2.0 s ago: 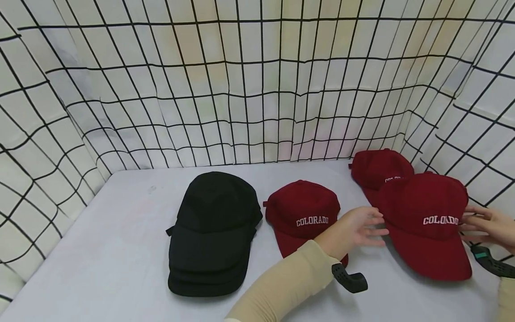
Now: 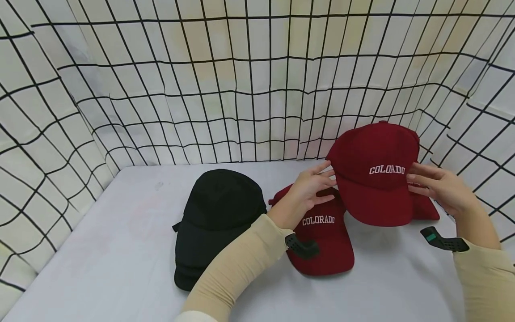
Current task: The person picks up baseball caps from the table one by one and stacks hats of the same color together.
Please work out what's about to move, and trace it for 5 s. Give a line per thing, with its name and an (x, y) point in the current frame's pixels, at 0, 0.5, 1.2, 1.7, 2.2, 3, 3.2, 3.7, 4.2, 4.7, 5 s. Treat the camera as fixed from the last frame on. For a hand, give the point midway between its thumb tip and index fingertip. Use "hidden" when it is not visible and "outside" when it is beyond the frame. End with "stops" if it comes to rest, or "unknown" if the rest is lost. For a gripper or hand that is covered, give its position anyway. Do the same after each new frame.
red Colorado baseball cap: (375, 171) (355, 166) (334, 166) (321, 169) (315, 174) (308, 175) (308, 178) (310, 182) (312, 187) (313, 192) (313, 196)
left hand: (323, 171) (305, 169) (285, 172) (274, 174) (268, 181) (265, 186) (265, 190) (267, 194) (268, 199) (269, 205) (269, 207)
right hand: (399, 171) (379, 168) (356, 166) (344, 168) (335, 172) (328, 177) (329, 179) (331, 182) (335, 186) (337, 191) (338, 196)

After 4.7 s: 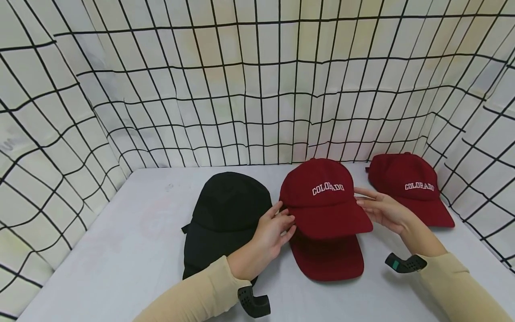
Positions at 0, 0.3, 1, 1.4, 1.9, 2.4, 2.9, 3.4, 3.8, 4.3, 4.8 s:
red Colorado baseball cap: (322, 196) (322, 200) (322, 211) (321, 216) (321, 219) stops
left hand: (277, 207) (277, 210) (278, 217) (278, 222) (279, 225) (281, 227) (282, 228) (279, 226) (274, 220) (285, 196) (316, 180)
right hand: (347, 195) (348, 199) (345, 208) (345, 213) (344, 215) (342, 217) (342, 218) (346, 218) (352, 204) (362, 192) (383, 180)

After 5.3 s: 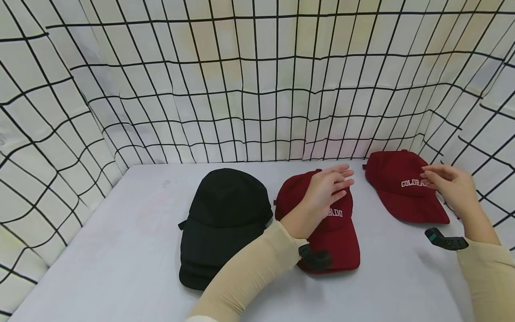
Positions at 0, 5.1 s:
red Colorado baseball cap: (403, 184) (370, 145)

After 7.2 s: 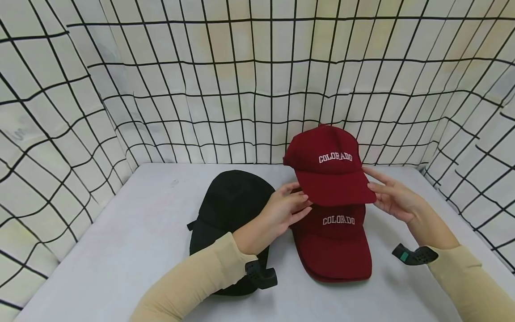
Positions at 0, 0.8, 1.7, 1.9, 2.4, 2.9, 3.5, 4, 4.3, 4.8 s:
red Colorado baseball cap: (328, 165) (325, 171) (328, 178) (329, 181) (332, 190) (331, 193) (330, 206) (330, 207) (330, 207) (330, 214)
left hand: (294, 188) (289, 192) (291, 199) (292, 203) (293, 211) (291, 215) (290, 227) (289, 223) (289, 220) (288, 225)
right hand: (354, 176) (352, 181) (354, 186) (355, 192) (358, 207) (357, 214) (356, 229) (357, 222) (355, 218) (353, 228)

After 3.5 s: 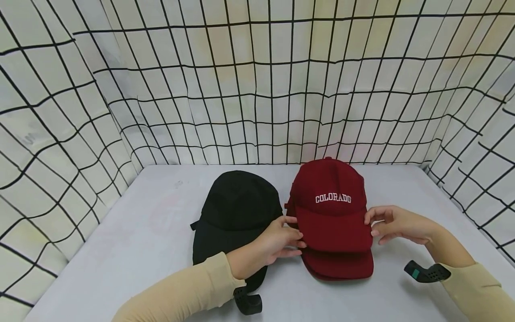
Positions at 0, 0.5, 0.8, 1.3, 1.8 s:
red Colorado baseball cap: (331, 205) (331, 206) (330, 206) (330, 212) (330, 216)
right hand: (357, 227) (357, 221) (356, 217) (354, 226) (355, 228)

